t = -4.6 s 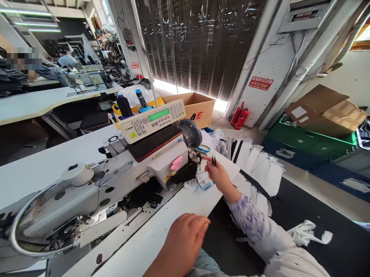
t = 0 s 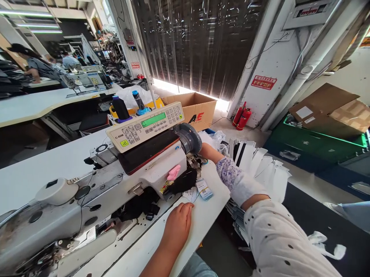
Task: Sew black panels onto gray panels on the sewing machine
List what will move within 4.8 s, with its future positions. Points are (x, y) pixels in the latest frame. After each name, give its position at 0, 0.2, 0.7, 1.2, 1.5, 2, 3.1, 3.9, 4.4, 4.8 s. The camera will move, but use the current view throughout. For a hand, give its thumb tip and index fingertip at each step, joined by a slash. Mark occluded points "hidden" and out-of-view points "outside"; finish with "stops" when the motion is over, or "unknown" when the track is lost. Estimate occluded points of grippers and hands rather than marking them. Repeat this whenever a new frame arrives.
blue thread snips: hidden (203, 155) hidden hidden hidden hidden hidden (184, 225) outside hidden
left hand: (189, 209)/(194, 209) (189, 209)/(194, 209) (189, 209)/(194, 208) (188, 209)/(194, 209) (189, 208)/(194, 209) (189, 208)/(194, 209) (189, 209)/(194, 209) (140, 245)/(151, 237) outside outside
right hand: (197, 153)/(195, 153) (199, 155)/(197, 156) (199, 154)/(196, 154) (199, 154)/(197, 154) (198, 154)/(194, 154) (198, 153)/(194, 151) (206, 158)/(202, 155) (173, 221)/(175, 219) outside (111, 252)/(108, 249)

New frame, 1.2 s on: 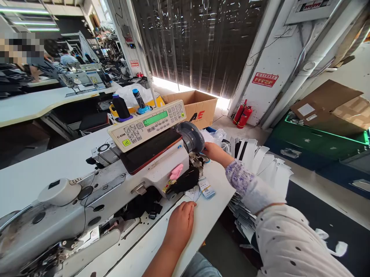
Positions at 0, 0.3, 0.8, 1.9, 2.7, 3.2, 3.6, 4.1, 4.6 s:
blue thread snips: hidden hidden hidden hidden (187, 224) outside hidden hidden hidden
left hand: (191, 207)/(196, 207) (191, 207)/(196, 208) (191, 207)/(196, 208) (191, 207)/(196, 208) (143, 244)/(154, 236) outside outside outside outside/(120, 269)
right hand: (200, 152)/(198, 152) (199, 152)/(196, 152) (199, 152)/(196, 150) (208, 156)/(203, 154) (175, 220)/(177, 218) outside (114, 251)/(111, 248) (115, 250)/(109, 247) (127, 238)/(124, 235)

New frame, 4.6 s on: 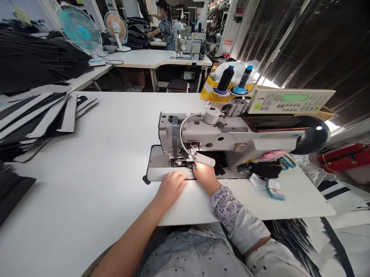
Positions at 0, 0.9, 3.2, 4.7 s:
blue thread snips: hidden (193, 174) (227, 162) (235, 158)
gray fabric panel: hidden hidden (104, 182) (145, 164)
left hand: (186, 181)/(190, 176) (167, 170)/(166, 178) (127, 185)/(128, 182) (166, 199)/(171, 197)
right hand: (195, 165)/(192, 163) (189, 177)/(190, 171) (216, 176)/(220, 167) (181, 194)/(179, 190)

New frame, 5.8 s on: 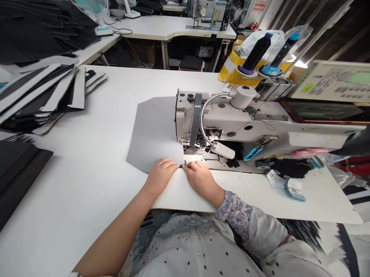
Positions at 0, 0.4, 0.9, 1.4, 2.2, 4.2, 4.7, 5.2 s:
gray fabric panel: (156, 135) (158, 124) (158, 121) (157, 120) (123, 171) (127, 167) (129, 170) (112, 188)
left hand: (174, 170)/(180, 167) (176, 155)/(180, 154) (176, 151)/(180, 152) (176, 150)/(180, 150) (172, 177)/(170, 179) unknown
right hand: (188, 172)/(183, 168) (187, 160)/(183, 154) (188, 157)/(183, 152) (188, 157)/(184, 150) (182, 162)/(188, 165) (184, 158)/(187, 162) stops

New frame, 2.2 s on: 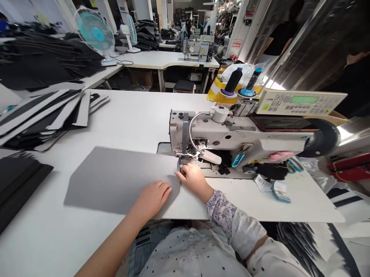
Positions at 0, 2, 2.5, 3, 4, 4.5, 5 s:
gray fabric panel: (123, 182) (127, 178) (128, 181) (111, 199) (127, 200) (131, 202) (135, 195)
black fabric panel: hidden hidden hidden hidden (125, 183) (128, 184) (143, 180)
right hand: (178, 172)/(183, 175) (180, 168)/(183, 172) (181, 168)/(183, 171) (182, 168)/(185, 173) (182, 169)/(184, 174) (164, 209)/(163, 208) (153, 222)/(146, 219)

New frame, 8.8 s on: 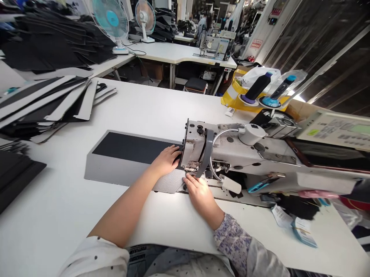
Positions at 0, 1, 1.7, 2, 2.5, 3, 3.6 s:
gray fabric panel: (136, 163) (121, 228) (123, 216) (127, 196) (130, 184) (128, 195) (148, 240)
black fabric panel: (138, 149) (116, 207) (120, 197) (127, 176) (130, 166) (125, 180) (131, 212)
left hand: (178, 160)/(181, 155) (183, 182)/(188, 175) (181, 189)/(189, 184) (177, 178)/(186, 177) (176, 168)/(176, 175) (176, 175)/(180, 169) (176, 181)/(182, 174)
right hand: (189, 185)/(182, 178) (189, 179)/(188, 178) (191, 194)/(189, 189) (224, 192)/(221, 188) (231, 192)/(224, 187) (228, 193)/(220, 186) (225, 194)/(219, 187)

